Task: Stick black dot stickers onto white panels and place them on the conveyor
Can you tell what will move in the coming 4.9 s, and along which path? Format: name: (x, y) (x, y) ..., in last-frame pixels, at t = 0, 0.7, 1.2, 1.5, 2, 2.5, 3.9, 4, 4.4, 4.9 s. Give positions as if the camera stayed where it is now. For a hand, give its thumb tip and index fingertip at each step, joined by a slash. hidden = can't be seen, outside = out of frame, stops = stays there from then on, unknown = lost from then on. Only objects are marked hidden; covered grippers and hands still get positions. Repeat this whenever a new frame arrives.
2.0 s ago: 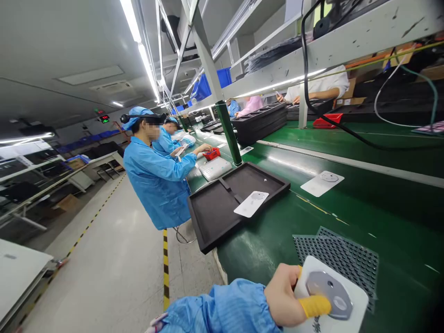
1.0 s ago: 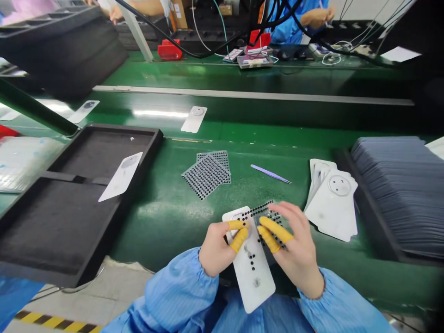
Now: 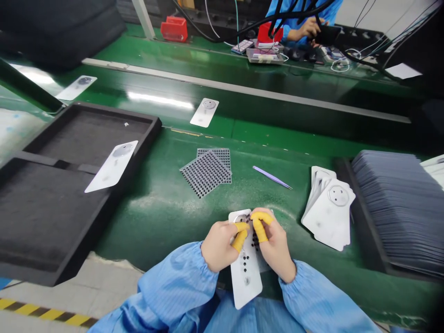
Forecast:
white phone back panel: (245, 260) (248, 253) (258, 251) (260, 245) (261, 254) (259, 238) (262, 257) (258, 253) (257, 251) (300, 238)
clear sheet of black dot stickers: (257, 240) (244, 218) stops
left hand: (244, 233)/(251, 234) (252, 229)/(255, 227) (255, 248)/(265, 240) (260, 253)/(261, 250) (257, 250)/(260, 262) (256, 254)/(265, 258) (266, 235)/(268, 231) (266, 235)/(264, 231) (267, 235)/(266, 234) (281, 224)/(275, 203)
right hand: (258, 222)/(252, 218) (265, 235)/(262, 229) (269, 260)/(260, 246) (268, 263)/(260, 247) (277, 273)/(269, 241) (263, 271)/(265, 236) (272, 251)/(279, 234) (268, 252)/(276, 237) (269, 252)/(275, 238) (308, 221)/(326, 202)

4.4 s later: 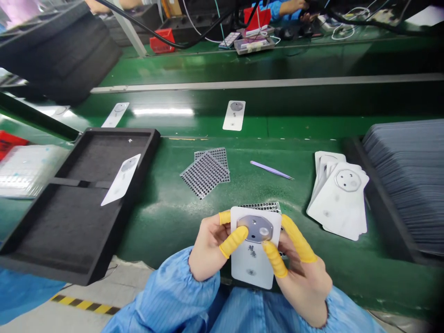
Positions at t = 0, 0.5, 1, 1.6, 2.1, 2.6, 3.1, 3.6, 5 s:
white phone back panel: (254, 247) (300, 231) (353, 203) (348, 198) stops
clear sheet of black dot stickers: (265, 206) (265, 206) (265, 206) (263, 231) (248, 224) (254, 228) (254, 233) (246, 203) (246, 203)
white phone back panel: (234, 115) (234, 115) (241, 114) (239, 111) (227, 230) (232, 233) (233, 233) (233, 230) (204, 214)
left hand: (254, 231)/(256, 229) (273, 218)/(270, 197) (256, 114)/(248, 107) (245, 111)/(239, 96) (240, 232)/(237, 233) (236, 237)/(241, 224) (236, 232)/(239, 222) (226, 242)/(208, 206) (207, 221)/(195, 194)
right hand: (267, 247)/(271, 233) (307, 212)/(324, 190) (351, 190)/(361, 175) (270, 236)/(264, 230) (271, 234)/(263, 216) (246, 231)/(232, 222) (239, 224)/(232, 218) (243, 230)/(237, 223) (255, 231)/(257, 208)

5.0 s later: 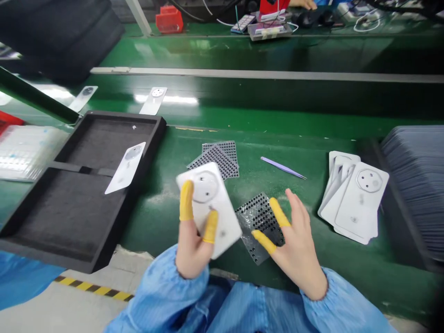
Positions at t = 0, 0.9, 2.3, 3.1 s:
clear sheet of black dot stickers: (258, 227) (257, 211) (292, 251) (292, 251)
white phone back panel: (209, 209) (239, 240) (246, 231) (249, 224)
left hand: (217, 217)/(204, 189) (247, 230)/(249, 222) (249, 246)/(249, 221) (248, 244)/(249, 237)
right hand: (265, 229)/(269, 206) (259, 226)/(249, 219) (261, 236)/(255, 219) (258, 251)/(247, 229)

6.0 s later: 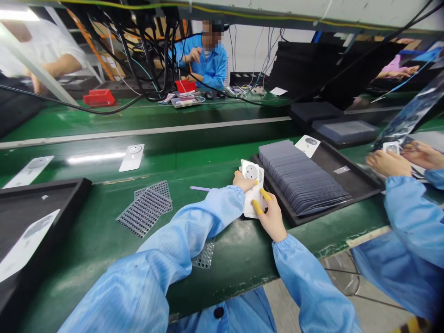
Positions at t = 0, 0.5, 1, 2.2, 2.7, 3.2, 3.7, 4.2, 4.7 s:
white phone back panel: (253, 188) (250, 190) (237, 193) (311, 127) (315, 137) (317, 141) (325, 145) (329, 144) hidden
stack of white phone back panels: (252, 190) (250, 189) (237, 187) (305, 128) (311, 138) (315, 143) (322, 147) (328, 147) (303, 144)
right hand: (255, 202)/(260, 190) (253, 201)/(257, 190) (247, 195)/(257, 179) (271, 190)/(274, 177) (326, 150)/(324, 152) (311, 149)/(310, 151) (317, 153)/(319, 154) (321, 155)/(325, 154) unknown

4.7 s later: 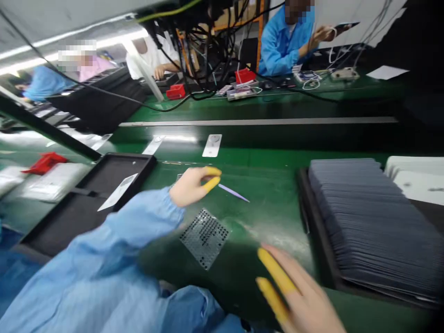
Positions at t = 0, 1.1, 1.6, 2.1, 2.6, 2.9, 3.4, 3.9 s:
clear sheet of black dot stickers: (205, 239) (181, 239) (184, 232) (185, 229) (188, 236) stops
white phone back panel: (212, 145) (212, 145) (212, 145) (212, 145) (228, 143) (227, 143) (204, 207) (192, 240)
left hand: (225, 182)/(228, 178) (187, 243)/(193, 237) (190, 235)/(195, 230) (192, 230)/(197, 228) (231, 144)/(223, 135) (227, 138)/(222, 136) (207, 213)/(210, 193) (192, 267)/(195, 245)

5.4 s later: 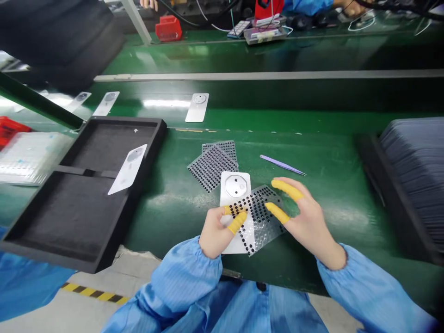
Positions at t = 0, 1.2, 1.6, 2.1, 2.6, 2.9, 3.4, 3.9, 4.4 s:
clear sheet of black dot stickers: (257, 219) (228, 206) (228, 206) (228, 206) (228, 206) (228, 206) (228, 206) (256, 217) (276, 217)
white phone back panel: (237, 211) (236, 220) (246, 218) (246, 217) (253, 237) (255, 246) (345, 173) stops
white phone back panel: (197, 107) (197, 107) (197, 107) (197, 107) (197, 107) (197, 107) (231, 99) (225, 99) (227, 203)
left hand: (252, 213)/(250, 212) (240, 233)/(223, 197) (252, 242)/(242, 203) (256, 248)/(251, 211) (255, 232)/(252, 213) (263, 222)/(257, 231) (239, 111)/(228, 96) (228, 103)/(222, 96) (228, 212)/(228, 207)
right hand: (268, 208)/(266, 195) (256, 223)/(250, 217) (255, 238)/(246, 222) (251, 246)/(244, 227) (268, 221)/(268, 195) (265, 231)/(262, 202) (343, 153)/(354, 157) (262, 214)/(260, 199) (275, 216)/(268, 192)

